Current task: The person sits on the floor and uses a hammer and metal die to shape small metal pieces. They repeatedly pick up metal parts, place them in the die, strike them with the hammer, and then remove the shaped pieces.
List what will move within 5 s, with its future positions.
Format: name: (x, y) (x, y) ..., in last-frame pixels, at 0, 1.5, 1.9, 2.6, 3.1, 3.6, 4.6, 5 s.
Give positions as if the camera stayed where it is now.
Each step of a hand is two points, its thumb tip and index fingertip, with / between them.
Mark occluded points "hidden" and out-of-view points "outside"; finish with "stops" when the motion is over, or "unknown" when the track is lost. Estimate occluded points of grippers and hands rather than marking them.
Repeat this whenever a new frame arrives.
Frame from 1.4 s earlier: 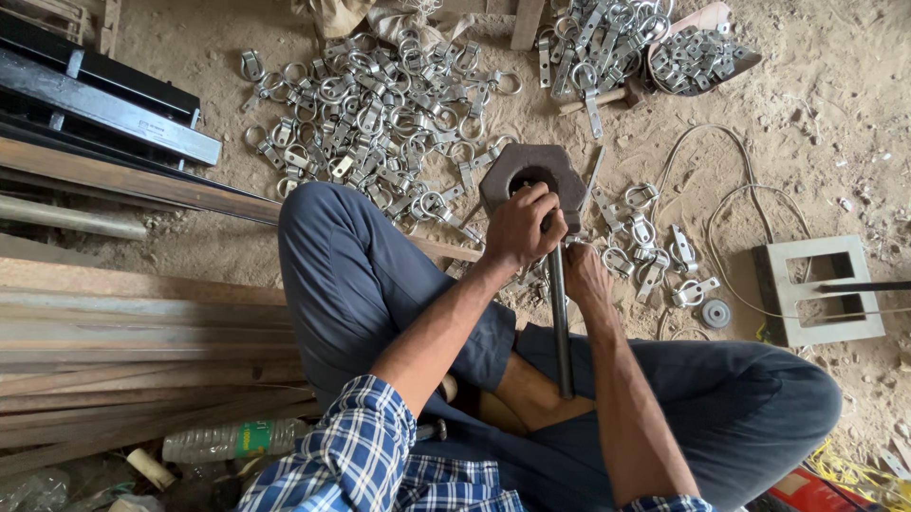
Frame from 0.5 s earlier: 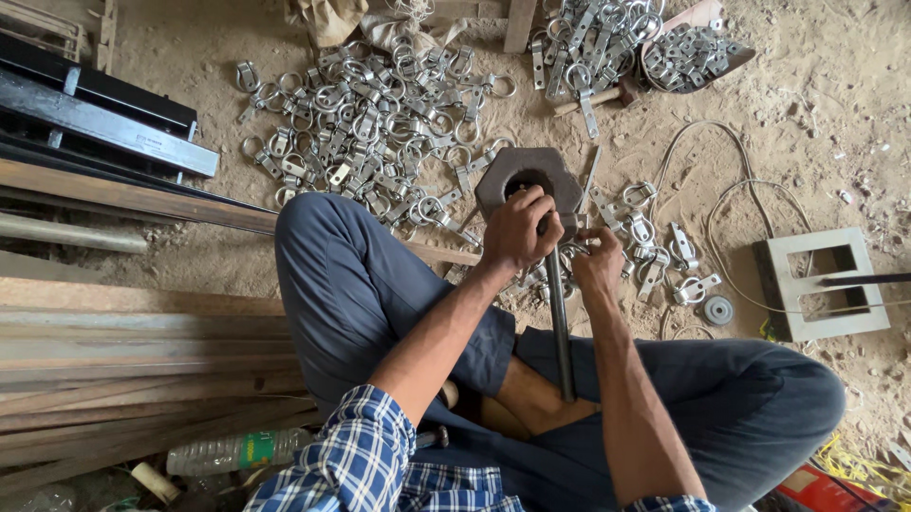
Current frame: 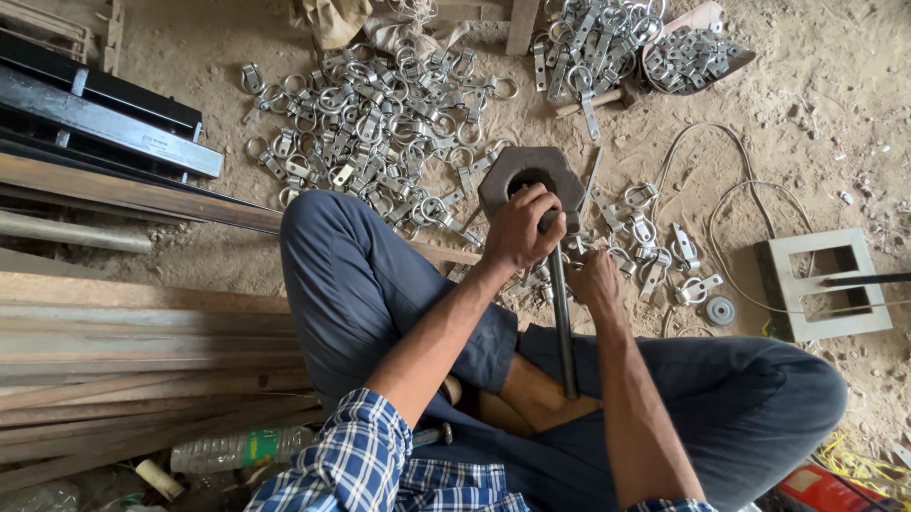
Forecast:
metal-handled hammer: (558, 292) (453, 196) (405, 172) (406, 175) (406, 179) stops
steel strap latch with ring: hidden (614, 247) (521, 228) (508, 185) (534, 159) hidden hidden (506, 205)
left hand: (565, 216)/(553, 212) (471, 218)/(453, 226) (438, 181)/(418, 192) (435, 179)/(416, 190) (437, 183)/(419, 197) (434, 183)/(426, 191) (431, 179)/(419, 190) (429, 183)/(413, 192)
right hand: (565, 264)/(573, 264) (592, 279)/(618, 245) (525, 237)/(528, 235) (502, 190)/(525, 214) (525, 139)/(534, 170) (507, 142)/(524, 169) (524, 161)/(527, 179) (492, 225)/(501, 185)

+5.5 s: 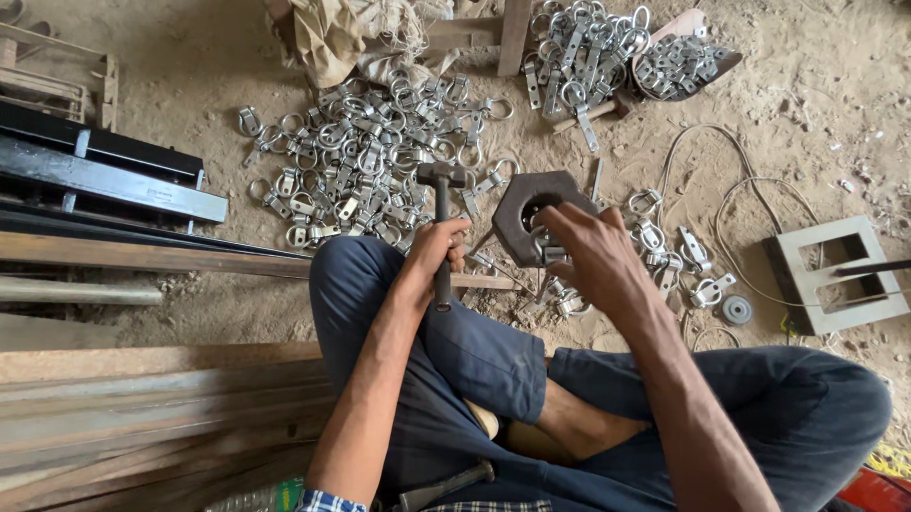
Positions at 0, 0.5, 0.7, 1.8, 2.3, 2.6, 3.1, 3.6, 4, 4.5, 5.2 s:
steel strap latch with ring: (548, 245) (548, 253) (560, 253) (554, 209) (577, 251) (581, 252) (557, 257) (570, 253) (555, 221) (558, 221) (574, 250)
right hand: (546, 269)/(538, 220) (525, 281)/(551, 266) (535, 249)/(563, 250) (549, 196)/(563, 189) (604, 257)/(595, 245) (599, 269)/(637, 210) (557, 264)/(559, 254) (553, 238)/(563, 243) (553, 198)/(563, 203) (553, 196)/(557, 200) (552, 297)/(608, 253)

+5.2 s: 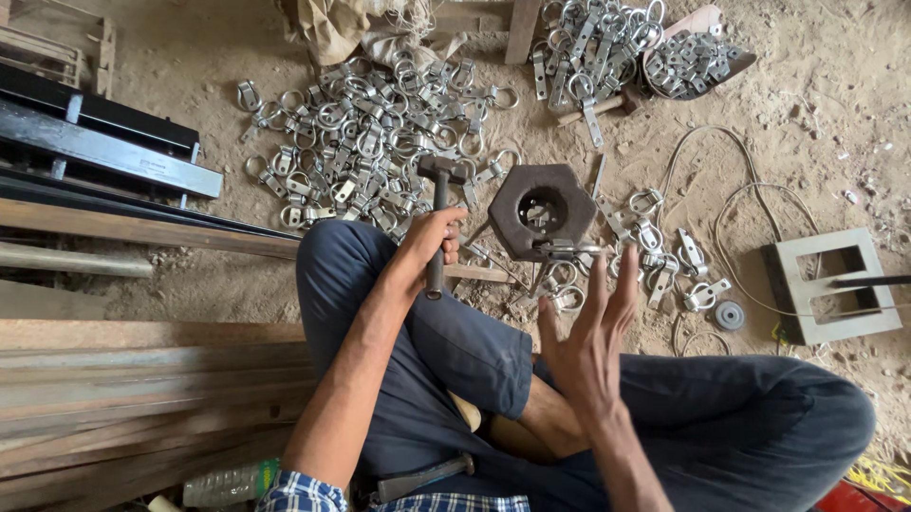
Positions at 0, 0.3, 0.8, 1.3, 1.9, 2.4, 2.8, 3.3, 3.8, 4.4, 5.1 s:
metal-handled hammer: (438, 218) (440, 220) (438, 221) (438, 222) (434, 229) (438, 223) (417, 211) (416, 219) (436, 226) stops
steel strap latch with ring: (569, 249) (569, 249) (569, 249) (569, 249) (561, 254) (675, 231) (699, 286) (642, 268) (597, 258) (609, 268) (620, 249)
left hand: (463, 212)/(455, 221) (461, 211)/(449, 221) (460, 208)/(445, 221) (459, 207)/(448, 220) (454, 209)/(449, 221) (459, 207)/(436, 225) (434, 193)/(417, 215) (428, 194)/(417, 224) (435, 195)/(432, 227) (442, 199)/(427, 225) (444, 201)/(429, 224)
right hand: (544, 298)/(604, 258) (435, 393)/(443, 345) (386, 430)/(344, 362) (388, 425)/(354, 355) (569, 255)/(586, 243) (756, 243)/(724, 283) (698, 270)/(677, 280) (649, 261)/(633, 274) (614, 275)/(591, 291) (634, 274)/(610, 264) (621, 276)/(603, 272)

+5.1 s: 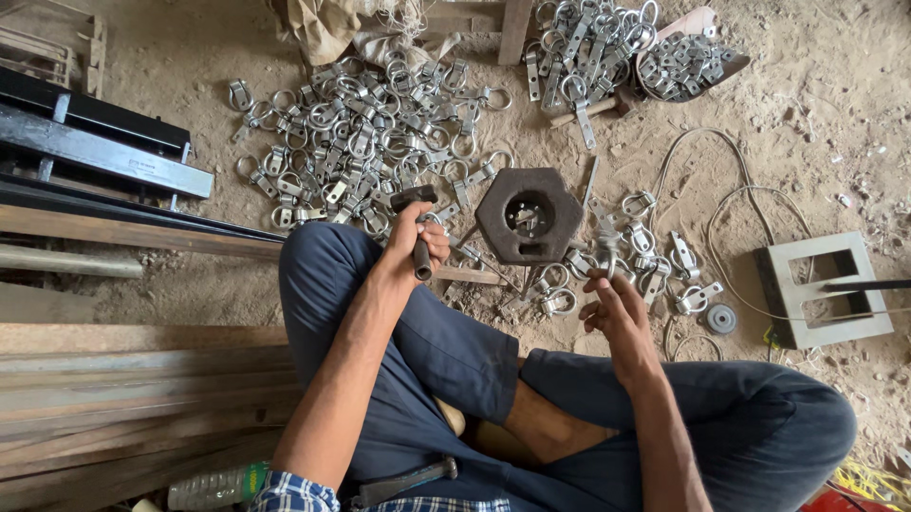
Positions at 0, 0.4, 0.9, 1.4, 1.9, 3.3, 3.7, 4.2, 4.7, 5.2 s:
steel strap latch with ring: (608, 253) (609, 307) (602, 289) (569, 300) (619, 316) (639, 289) (576, 330) (570, 271) (548, 266) (576, 262)
right hand: (605, 281)/(589, 276) (617, 284)/(604, 288) (597, 291)/(594, 298) (562, 302)/(576, 317) (653, 279)/(639, 281) (589, 307)/(575, 325) (603, 288)/(586, 296) (518, 348)/(520, 343) (517, 350)/(508, 335) (580, 302)/(584, 264)

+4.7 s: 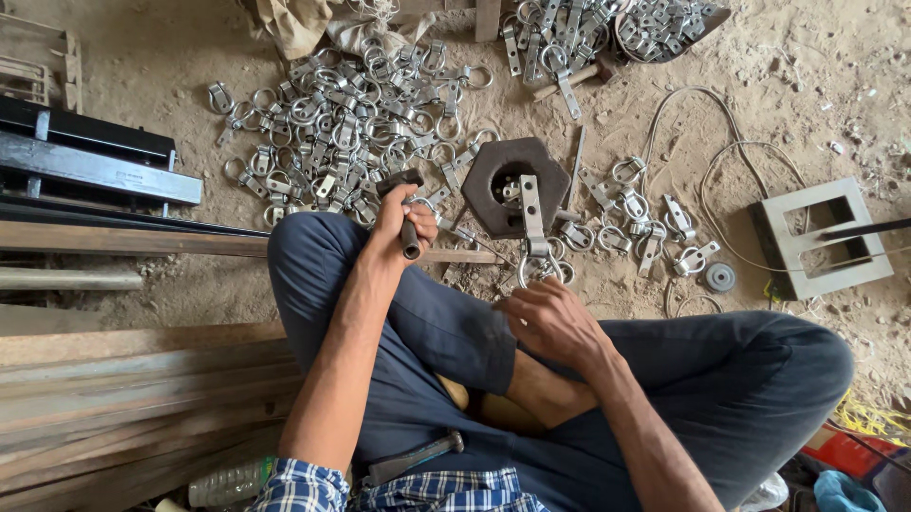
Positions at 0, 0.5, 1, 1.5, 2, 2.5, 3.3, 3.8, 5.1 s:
metal-handled hammer: (406, 215) (408, 213) (409, 213) (408, 214) (412, 213) (503, 271) (597, 348) (590, 351) (601, 356)
steel strap latch with ring: (535, 235) (565, 229) (569, 224) (524, 194) (520, 189) stops
short steel chisel: (414, 457) (414, 457) (414, 457) (414, 457) (414, 457) (414, 457) (414, 457) (438, 455) (612, 330)
left hand: (415, 184)/(402, 208) (416, 184)/(403, 208) (418, 184)/(403, 209) (418, 185)/(404, 211) (424, 186)/(409, 211) (517, 285)/(505, 291) (431, 444)/(447, 417) (440, 457)/(440, 440) (611, 308)/(610, 291)
right hand: (511, 318)/(501, 305) (570, 266)/(570, 229) (576, 239)/(581, 216) (517, 227)/(517, 210) (515, 232)/(514, 201) (575, 250)/(549, 222) (661, 270)/(615, 249) (629, 275)/(608, 257) (617, 302)/(633, 275)

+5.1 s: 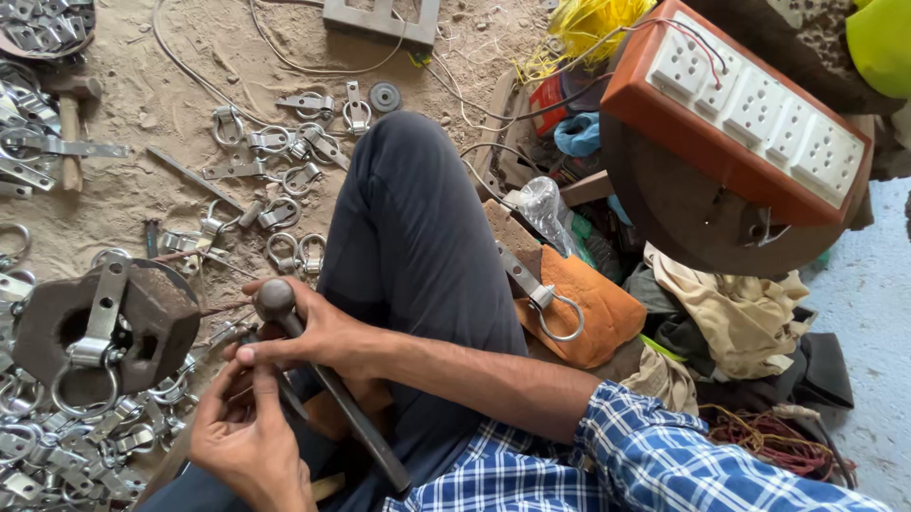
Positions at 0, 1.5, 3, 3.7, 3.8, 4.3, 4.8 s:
metal-handled hammer: (325, 373) (596, 330) hidden hidden hidden hidden hidden
hexagonal metal die: (107, 330) (107, 330) (107, 330) (107, 330) (113, 356) (108, 357) (142, 353)
left hand: (263, 359)/(245, 347) (139, 361)/(136, 345) (105, 414)/(51, 398) outside/(38, 374) outside/(44, 379) (31, 402)/(28, 385) (55, 396)/(61, 366)
right hand: (255, 353)/(251, 290) (586, 343)/(599, 304) (516, 319)/(522, 278) (188, 314)/(173, 247) (136, 301)/(144, 272) (140, 309)/(161, 293) (161, 330)/(177, 317)

